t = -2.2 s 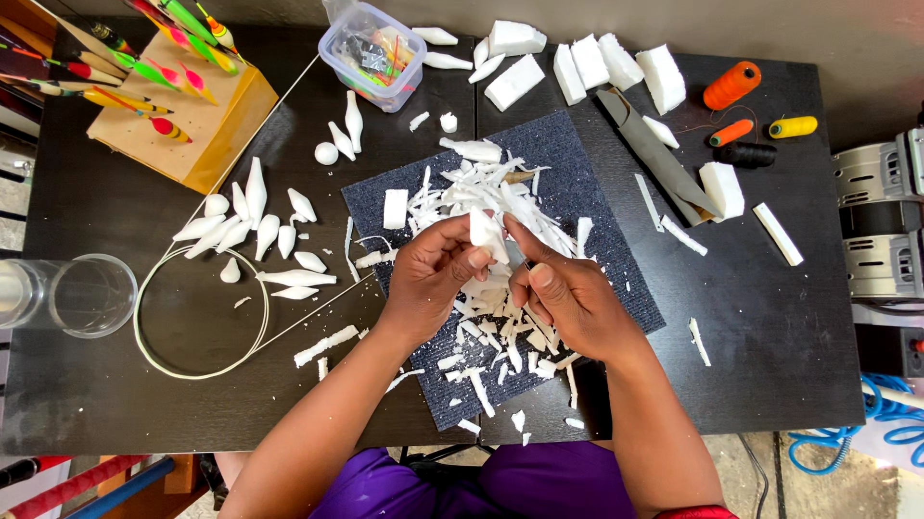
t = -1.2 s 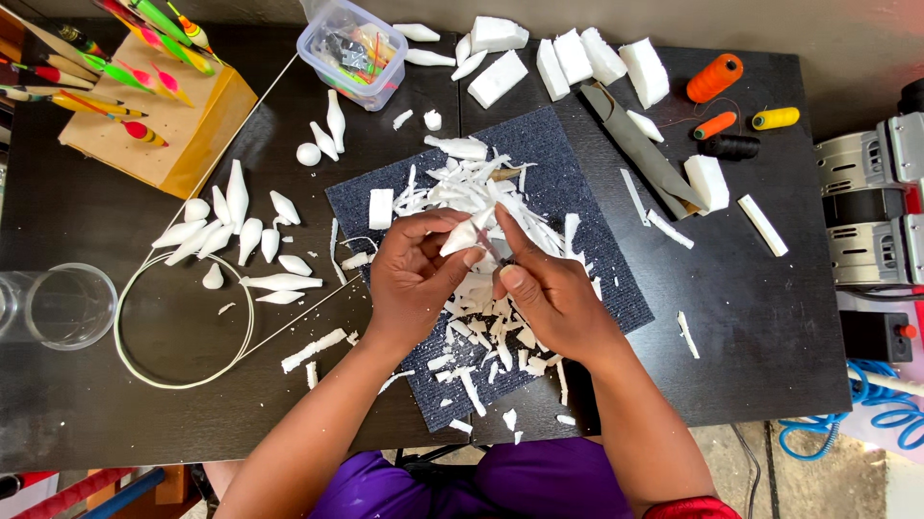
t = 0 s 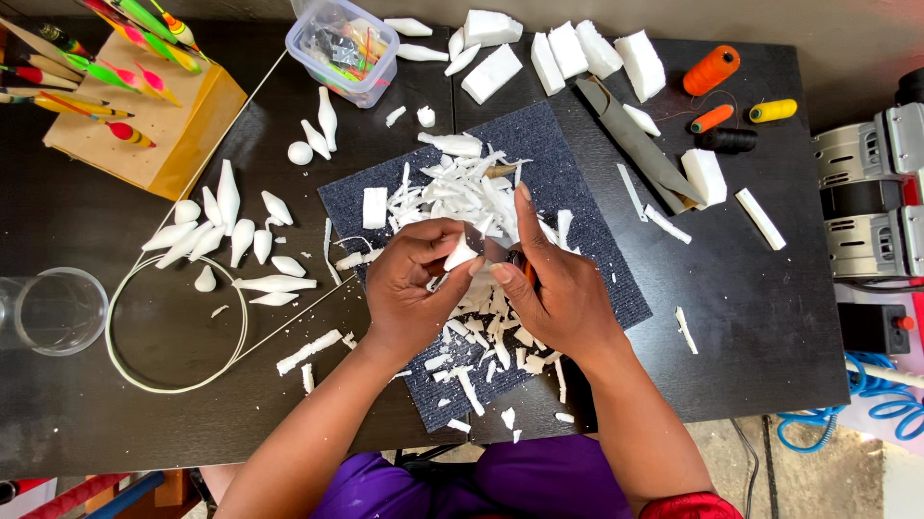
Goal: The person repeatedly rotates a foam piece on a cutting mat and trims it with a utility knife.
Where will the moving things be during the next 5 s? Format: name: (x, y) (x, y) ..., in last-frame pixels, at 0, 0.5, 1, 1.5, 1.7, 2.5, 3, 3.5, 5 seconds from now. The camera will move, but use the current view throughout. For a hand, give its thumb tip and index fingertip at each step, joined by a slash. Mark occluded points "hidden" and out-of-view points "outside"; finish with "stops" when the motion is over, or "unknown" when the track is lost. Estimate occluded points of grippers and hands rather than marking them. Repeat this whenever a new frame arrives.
tapered white foam piece: (461, 254) (473, 260) (471, 261) (476, 261) (474, 261) (460, 241) (461, 254) (501, 284) (475, 355)
orange and black utility knife: (520, 262) (516, 258) (519, 260) (527, 262) (528, 262) (543, 237) (559, 211) (553, 199) (540, 208)
left hand: (475, 265)/(452, 248) (483, 272)/(463, 254) (481, 269)/(461, 250) (484, 271)/(466, 252) (482, 272)/(465, 253) (467, 256)/(451, 243) (473, 267)/(461, 238) (487, 291)/(525, 276) (484, 376)/(469, 311)
right hand: (503, 269)/(520, 192) (503, 260)/(497, 199) (505, 262)/(498, 199) (505, 256)/(498, 199) (503, 257)/(496, 198) (538, 235)/(548, 174) (543, 226)/(588, 164) (539, 212)/(571, 167) (530, 218)/(558, 160)

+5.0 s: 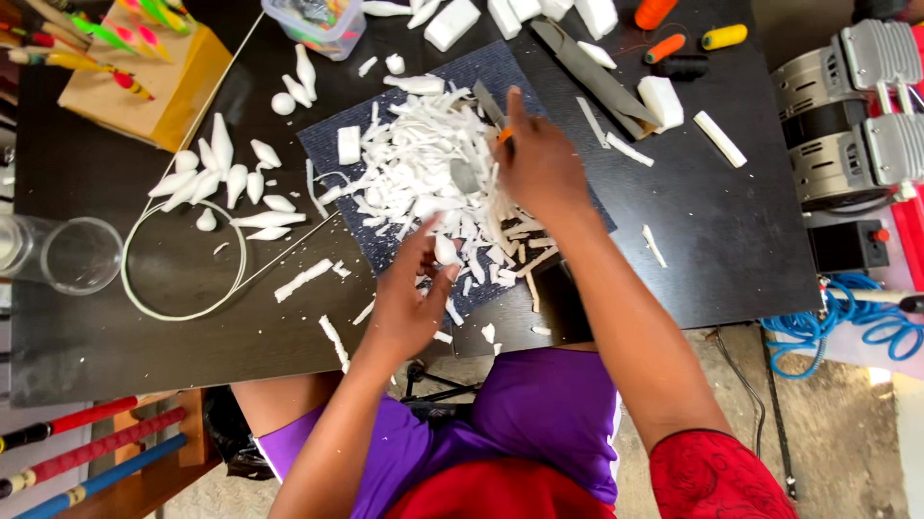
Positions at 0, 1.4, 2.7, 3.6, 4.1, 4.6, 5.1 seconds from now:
tapered white foam piece: (445, 251) (411, 250) (398, 222) (414, 233) stops
orange and black utility knife: (504, 133) (505, 139) (440, 258) (436, 268) (444, 267) (460, 262) (442, 272)
left hand: (451, 264)/(438, 216) (411, 264)/(395, 224) (384, 242)/(391, 198) (389, 248)/(402, 242) (392, 247)/(402, 245) stops
right hand: (494, 141)/(516, 86) (523, 202)/(536, 161) (445, 273)/(428, 225) (441, 280)/(425, 243) (449, 280)/(434, 244) (461, 274)/(448, 238) (442, 283)/(432, 249)

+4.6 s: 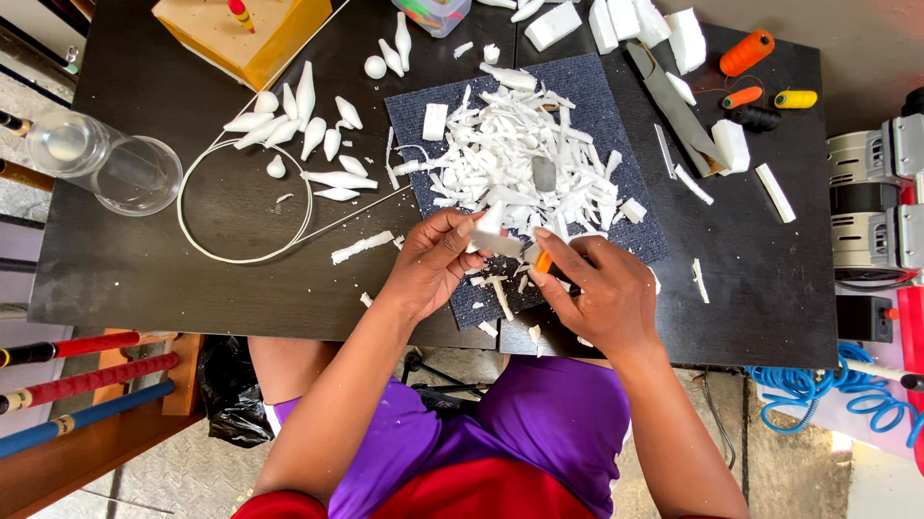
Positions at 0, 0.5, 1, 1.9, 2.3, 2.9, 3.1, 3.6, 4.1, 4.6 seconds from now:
orange and black utility knife: (543, 259) (529, 265) (531, 263) (525, 264) (544, 263) (534, 262) (532, 261) (544, 263) (565, 264) (536, 263)
right hand: (540, 271)/(538, 233) (527, 276)/(524, 241) (531, 274)/(525, 238) (525, 273)/(521, 241) (545, 272)/(540, 238) (533, 271)/(529, 238) (531, 271)/(527, 236) (544, 275)/(540, 238) (559, 277)/(559, 241) (534, 274)/(529, 238)

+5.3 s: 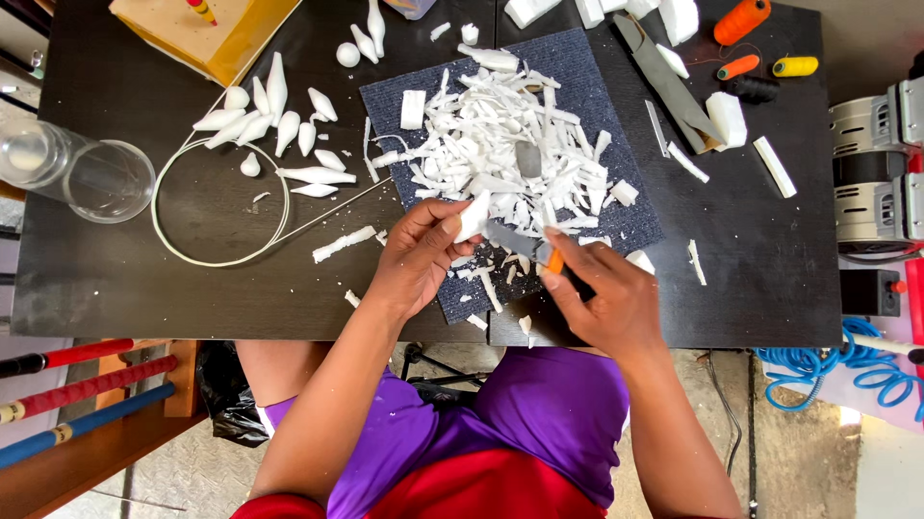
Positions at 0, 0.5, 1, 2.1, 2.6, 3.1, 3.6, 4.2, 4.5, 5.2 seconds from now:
orange and black utility knife: (554, 258) (518, 254) (509, 255) (546, 247) (513, 253) (527, 252) (516, 255) (523, 256) (538, 256) (523, 254)
left hand: (455, 221)/(468, 207) (463, 242)/(465, 219) (452, 232)/(451, 227) (449, 222)/(448, 226) (448, 229)/(448, 228) (452, 229)/(450, 228) (451, 233)/(450, 229) (451, 235)/(446, 230) (450, 231)/(447, 227) (457, 238)/(448, 232)
right hand: (550, 274)/(548, 238) (517, 267)/(513, 230) (510, 268)/(503, 229) (541, 259)/(542, 220) (514, 264)/(508, 228) (527, 265)/(521, 225) (516, 267)/(512, 228) (523, 265)/(518, 228) (534, 270)/(531, 230) (521, 265)/(516, 225)

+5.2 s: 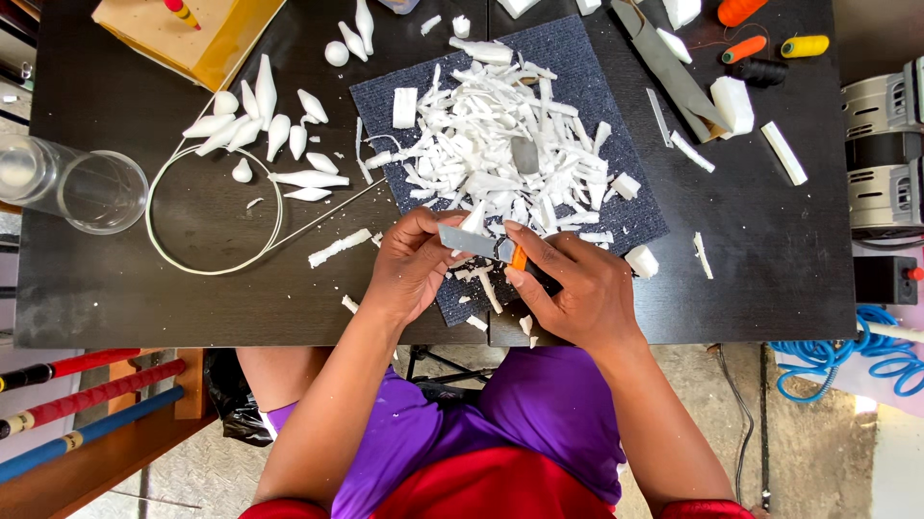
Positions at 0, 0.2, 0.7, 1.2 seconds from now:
orange and black utility knife: (518, 257) (538, 247) (503, 250) (525, 238)
right hand: (517, 268)/(510, 227) (536, 260)/(531, 219) (500, 261)/(490, 219) (523, 252)/(516, 210)

